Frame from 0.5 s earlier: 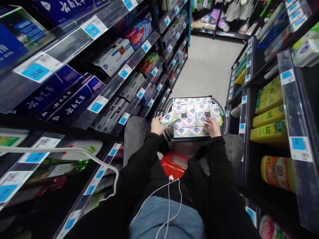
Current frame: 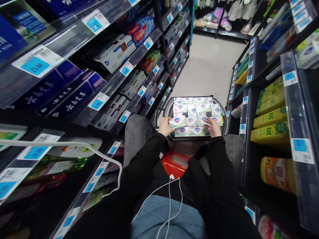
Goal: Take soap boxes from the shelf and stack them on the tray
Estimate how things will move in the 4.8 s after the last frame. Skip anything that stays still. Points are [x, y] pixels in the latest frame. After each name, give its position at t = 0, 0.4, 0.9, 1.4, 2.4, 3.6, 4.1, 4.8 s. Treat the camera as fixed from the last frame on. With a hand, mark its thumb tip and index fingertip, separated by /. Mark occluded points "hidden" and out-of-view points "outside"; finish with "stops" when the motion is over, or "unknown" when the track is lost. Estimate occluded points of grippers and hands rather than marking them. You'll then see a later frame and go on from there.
white and green soap box: [177, 122] [183, 124] [183, 130] [182, 123] [182, 125] [182, 128] [184, 123] [189, 129]
left hand: [174, 130]/[172, 120] [179, 132]/[178, 121] [179, 137]/[179, 126] [178, 132]/[177, 122] [177, 133]/[177, 122] [177, 136]/[177, 126] [180, 132]/[178, 123] [184, 137]/[184, 127]

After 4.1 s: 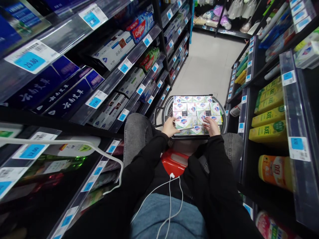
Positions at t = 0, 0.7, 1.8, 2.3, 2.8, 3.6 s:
white and green soap box: [184, 122] [188, 128] [180, 121] [178, 123] [178, 121] [178, 124]
left hand: [179, 131]/[178, 121] [184, 136]/[184, 125] [176, 125]/[173, 112] [181, 128]/[172, 115] [185, 124]/[173, 114] [175, 128]/[175, 128]
right hand: [205, 117]/[205, 118] [204, 117]/[205, 118] [179, 129]/[184, 127] [174, 133]/[178, 130] [195, 126]/[195, 126] [179, 131]/[182, 124]

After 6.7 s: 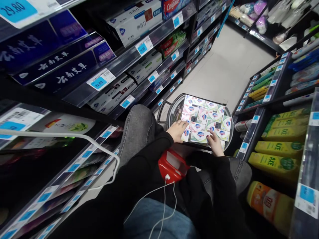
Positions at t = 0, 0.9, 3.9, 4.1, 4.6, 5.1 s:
left hand: [181, 141]/[188, 124] [182, 141]/[189, 123] [182, 129]/[180, 128] [182, 129]/[181, 129] [182, 127]/[177, 118] [182, 125]/[180, 118]

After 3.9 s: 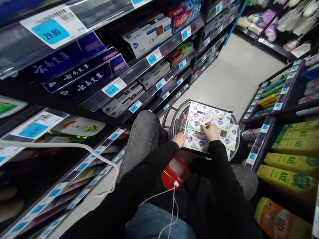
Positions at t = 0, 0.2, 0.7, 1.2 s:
left hand: [187, 135]/[184, 134] [187, 135]/[186, 135] [187, 133]/[182, 124] [187, 132]/[185, 124]
right hand: [202, 125]/[203, 125] [199, 125]/[201, 122] [202, 124]/[203, 121] [221, 125]/[220, 124]

